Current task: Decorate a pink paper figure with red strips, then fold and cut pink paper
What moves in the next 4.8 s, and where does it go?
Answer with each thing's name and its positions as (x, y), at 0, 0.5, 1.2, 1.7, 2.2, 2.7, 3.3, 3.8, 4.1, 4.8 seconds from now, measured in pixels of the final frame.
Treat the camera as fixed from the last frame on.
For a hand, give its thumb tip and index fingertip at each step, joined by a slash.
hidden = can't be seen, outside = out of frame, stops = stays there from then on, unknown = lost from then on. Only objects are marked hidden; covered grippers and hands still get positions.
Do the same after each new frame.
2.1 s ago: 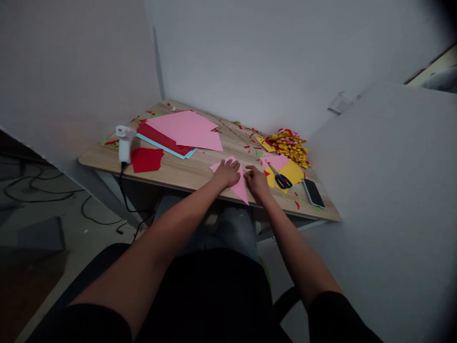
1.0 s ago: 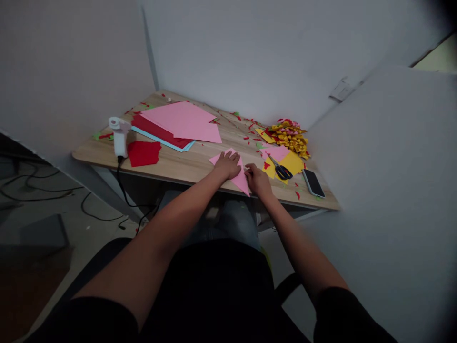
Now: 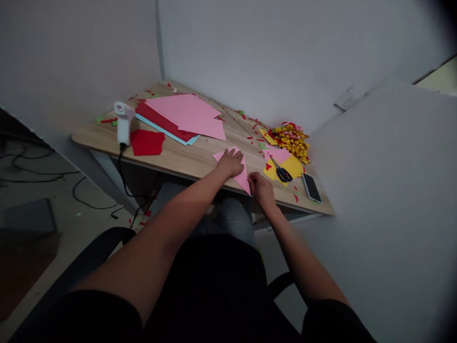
folded pink paper: (239, 173) (238, 172) (237, 172) (237, 173) (239, 168) (238, 164) stops
left hand: (243, 168)/(244, 158) (244, 169)/(244, 158) (244, 166)/(245, 156) (243, 163)/(242, 153) (241, 152)/(242, 148) (241, 148)/(243, 143) (242, 149)/(245, 145) (241, 148)/(243, 145) (239, 148)/(241, 139) (238, 149)/(240, 143)
right hand: (250, 179)/(247, 176) (242, 154)/(244, 151) (247, 167)/(249, 166) (248, 159)/(243, 153) (248, 156)/(241, 148) (251, 160)/(244, 156) (262, 189)/(253, 181) (246, 153)/(242, 148) (242, 149)/(237, 143) (244, 151)/(239, 144)

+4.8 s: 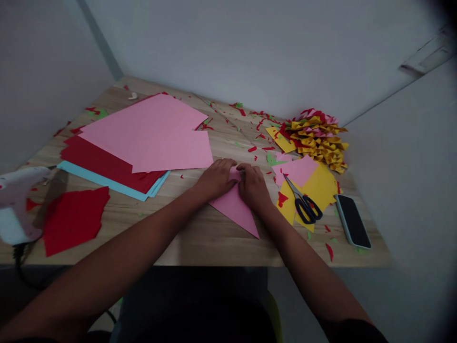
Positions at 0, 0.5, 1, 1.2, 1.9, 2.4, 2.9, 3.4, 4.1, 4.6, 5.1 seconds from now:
folded pink paper: (232, 203) (231, 199) (233, 199) (233, 200) (230, 200) (234, 204) (236, 197) (239, 195) (234, 191) (231, 186) (259, 204)
left hand: (234, 179)/(238, 167) (233, 178)/(238, 173) (235, 177)/(238, 173) (233, 179)/(238, 166) (235, 180)/(238, 159) (236, 183)/(237, 167) (236, 181)/(235, 165) (241, 187)/(239, 168) (232, 168)/(240, 159) (229, 171)/(231, 155) (242, 186)/(240, 187)
right hand: (244, 181)/(235, 170) (253, 203)/(242, 194) (274, 246)/(266, 248) (249, 189)/(251, 191) (243, 171)/(243, 176) (242, 171)/(241, 175) (244, 173)/(245, 176) (250, 186)/(251, 188) (247, 206)/(256, 196) (241, 204)/(250, 195) (277, 214)/(296, 200)

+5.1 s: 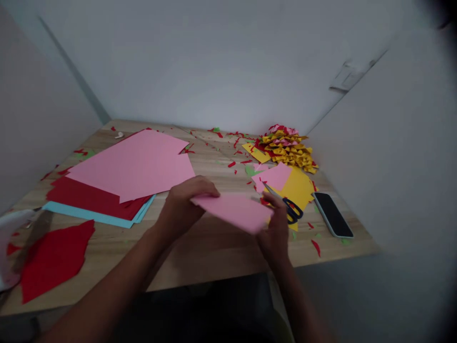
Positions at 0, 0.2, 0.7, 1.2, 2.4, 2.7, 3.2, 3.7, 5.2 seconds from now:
folded pink paper: (234, 210) (222, 242) (220, 243) (217, 232) (208, 233) (208, 234) (207, 233) (207, 233) (209, 237)
left hand: (216, 196)/(216, 197) (201, 247)/(212, 247) (197, 261)/(209, 254) (205, 240)/(194, 251) (192, 244)/(184, 253) (191, 247)/(183, 254) (192, 245)/(182, 253) (194, 248)/(190, 238) (217, 267)/(229, 259)
right hand: (253, 217)/(265, 201) (244, 255)/(230, 247) (258, 265)/(247, 258) (248, 234)/(255, 244) (235, 240)/(242, 250) (234, 241)/(241, 250) (230, 241)/(234, 246) (232, 241)/(235, 248) (238, 276)/(235, 254)

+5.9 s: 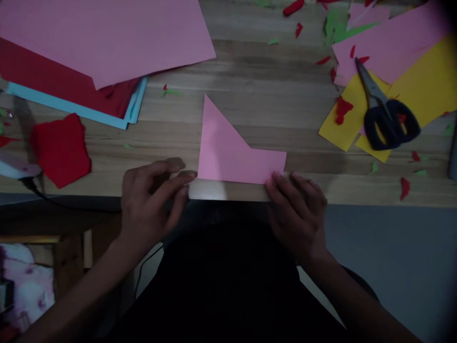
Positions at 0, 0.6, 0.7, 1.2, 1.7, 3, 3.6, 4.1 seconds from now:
folded pink paper: (230, 154) (233, 178) (226, 178) (216, 204) (219, 148) (233, 149) (232, 148) (232, 154)
left hand: (187, 190)/(195, 174) (195, 172)/(185, 152) (193, 161)/(187, 152) (183, 161)/(181, 194) (195, 188)/(208, 201) (233, 197)/(245, 170) (232, 195)/(249, 167) (223, 196)/(230, 151)
right hand: (273, 202)/(267, 181) (286, 174)/(293, 185) (297, 161)/(300, 176) (278, 165)/(280, 179) (296, 149)/(299, 132) (241, 167)/(237, 156) (249, 159)/(243, 144) (260, 152)/(252, 138)

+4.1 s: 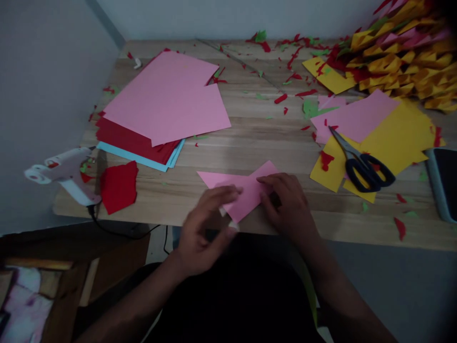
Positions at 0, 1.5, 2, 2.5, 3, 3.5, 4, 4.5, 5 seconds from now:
left hand: (237, 226)/(243, 195) (168, 217)/(140, 222) (181, 219)/(160, 234) (164, 211)/(171, 224) (166, 222)/(165, 216) (257, 241)/(266, 221) (254, 233)/(269, 209) (253, 230)/(272, 214) (249, 230)/(272, 213)
right hand: (264, 191)/(258, 181) (259, 196)/(256, 191) (259, 196)/(256, 191) (258, 196)/(256, 191) (259, 196)/(256, 190) (267, 192)/(263, 187) (267, 201)/(261, 190) (269, 207)/(266, 205) (269, 206)/(266, 204)

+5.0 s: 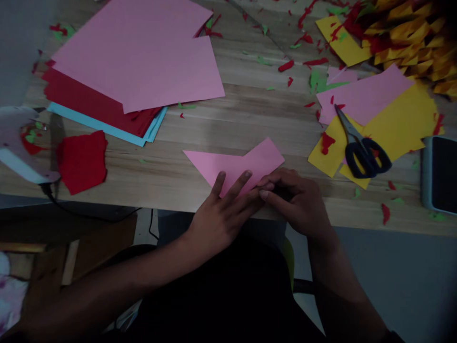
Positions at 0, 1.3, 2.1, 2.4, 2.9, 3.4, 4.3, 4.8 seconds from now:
left hand: (238, 215)/(264, 198) (241, 213)/(271, 195) (245, 217)/(256, 200) (243, 215)/(256, 200) (241, 215)/(263, 195) (244, 208)/(244, 179) (224, 192)/(180, 170) (228, 177)/(209, 166)
right hand: (262, 191)/(259, 189) (290, 169)/(281, 173) (250, 193)/(246, 183) (250, 192)/(247, 185) (258, 185)/(254, 170) (269, 177)/(268, 170) (266, 178)/(263, 175) (268, 180)/(262, 178)

